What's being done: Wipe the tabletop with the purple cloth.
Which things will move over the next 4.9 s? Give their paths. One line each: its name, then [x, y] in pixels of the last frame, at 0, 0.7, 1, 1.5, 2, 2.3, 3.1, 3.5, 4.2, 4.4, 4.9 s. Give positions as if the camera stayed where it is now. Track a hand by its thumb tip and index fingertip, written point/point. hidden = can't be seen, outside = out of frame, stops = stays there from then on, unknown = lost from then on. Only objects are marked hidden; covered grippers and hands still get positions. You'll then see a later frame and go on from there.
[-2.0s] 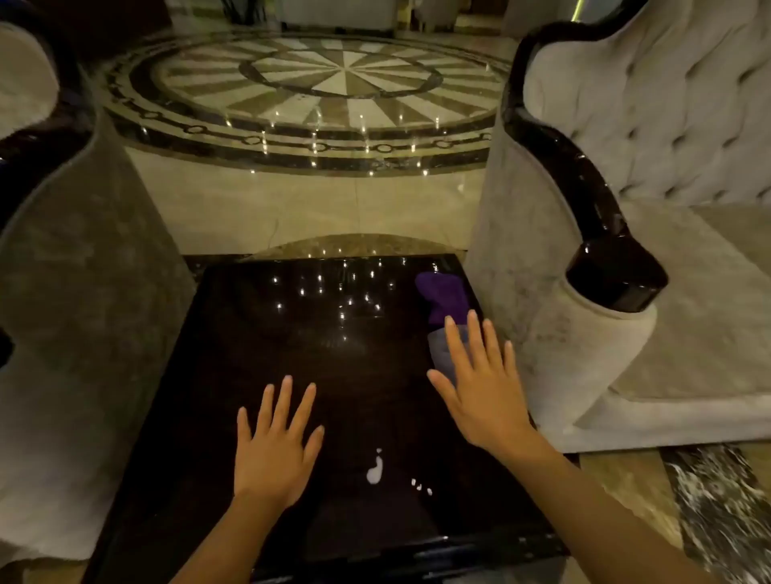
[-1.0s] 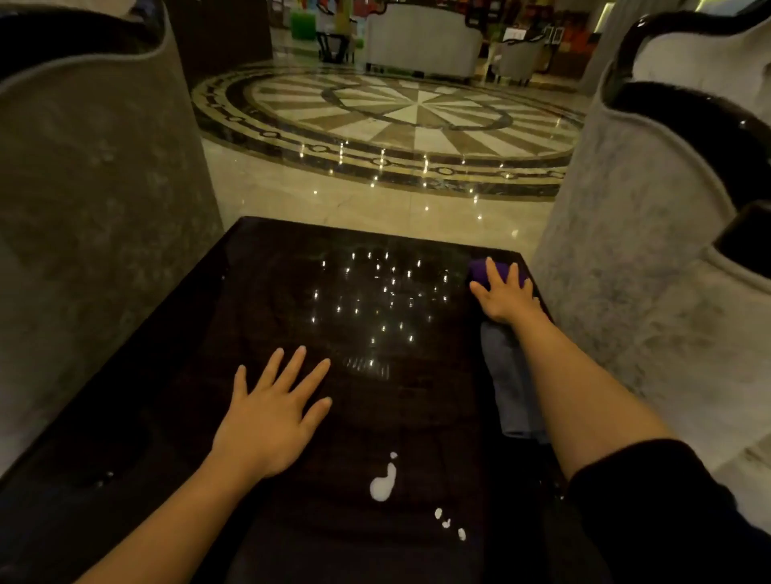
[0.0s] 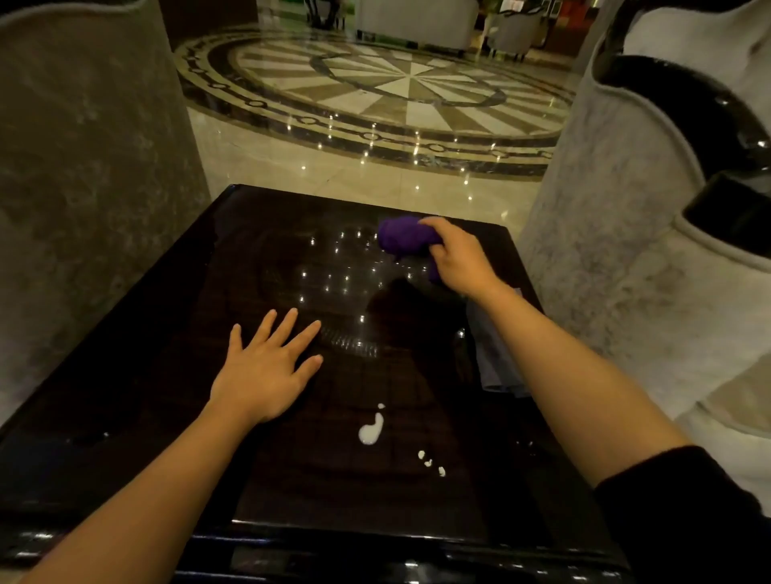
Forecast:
purple cloth: [412, 238] [397, 334] [407, 369] [400, 430] [363, 473] [334, 537] outside outside [360, 518] [381, 419] [451, 247]
right hand: [435, 245]/[419, 221] [423, 351]/[395, 327] [427, 392]/[394, 355] [406, 441]/[378, 399] [382, 471]/[347, 434] [364, 525]/[319, 492] outside outside [407, 465]/[376, 419] [426, 387]/[407, 340] [481, 252]/[453, 235]

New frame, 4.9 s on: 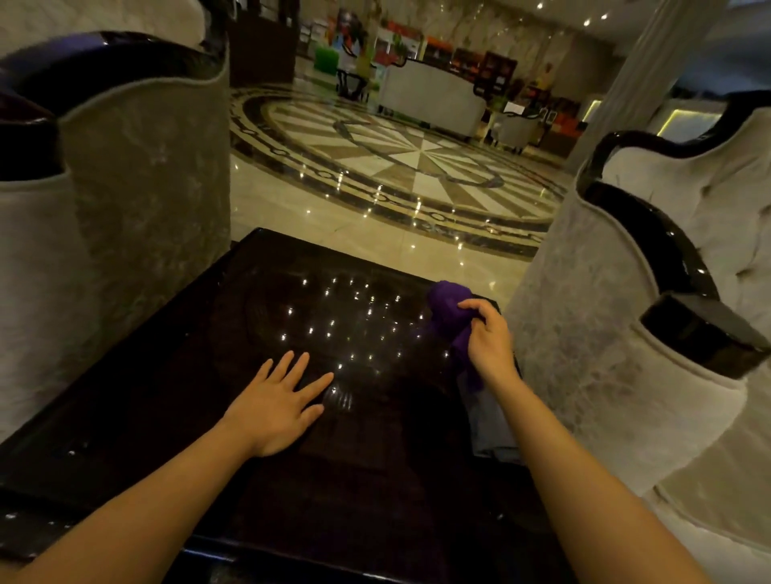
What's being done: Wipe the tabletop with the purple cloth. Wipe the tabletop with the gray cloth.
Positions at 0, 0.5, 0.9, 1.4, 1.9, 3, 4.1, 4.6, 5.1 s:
purple cloth: [455, 319] [465, 290] [459, 311] [468, 330] stops
gray cloth: [489, 421] [489, 421] [489, 421] [489, 421] [485, 408] [467, 426] [419, 510] [388, 559] outside
right hand: [478, 325]/[455, 307] [466, 319]/[465, 280] [439, 323]/[446, 306] [456, 339]/[473, 310] [450, 387]/[478, 356] [441, 405]/[439, 372] [374, 491]/[371, 439] [335, 541]/[331, 476] outside/[296, 529]

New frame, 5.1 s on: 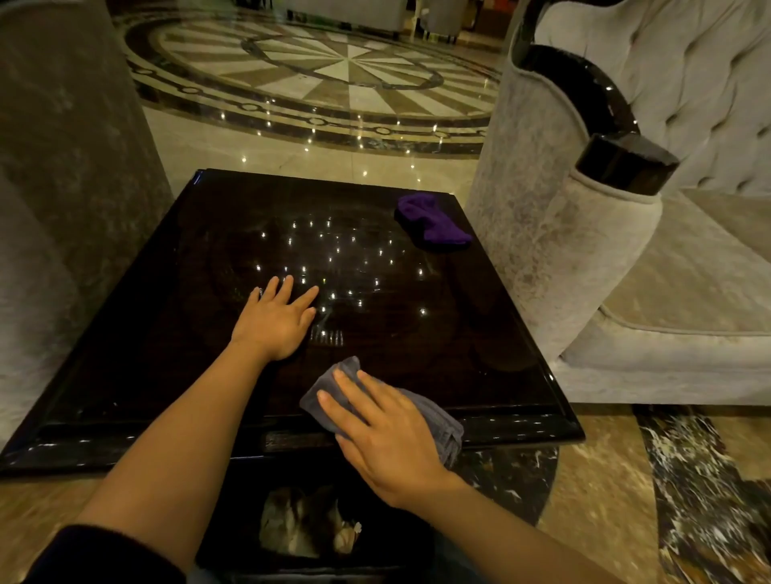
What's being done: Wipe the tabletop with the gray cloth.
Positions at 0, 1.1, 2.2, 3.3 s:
gray cloth: [381, 413] [344, 444] [455, 279] [469, 292]
left hand: [310, 306]/[312, 281] [309, 308]/[311, 282] [310, 306]/[313, 281] [322, 280]/[306, 237]
right hand: [334, 446]/[323, 395] [318, 442]/[300, 416] [441, 274]/[450, 250] [424, 212]/[446, 174]

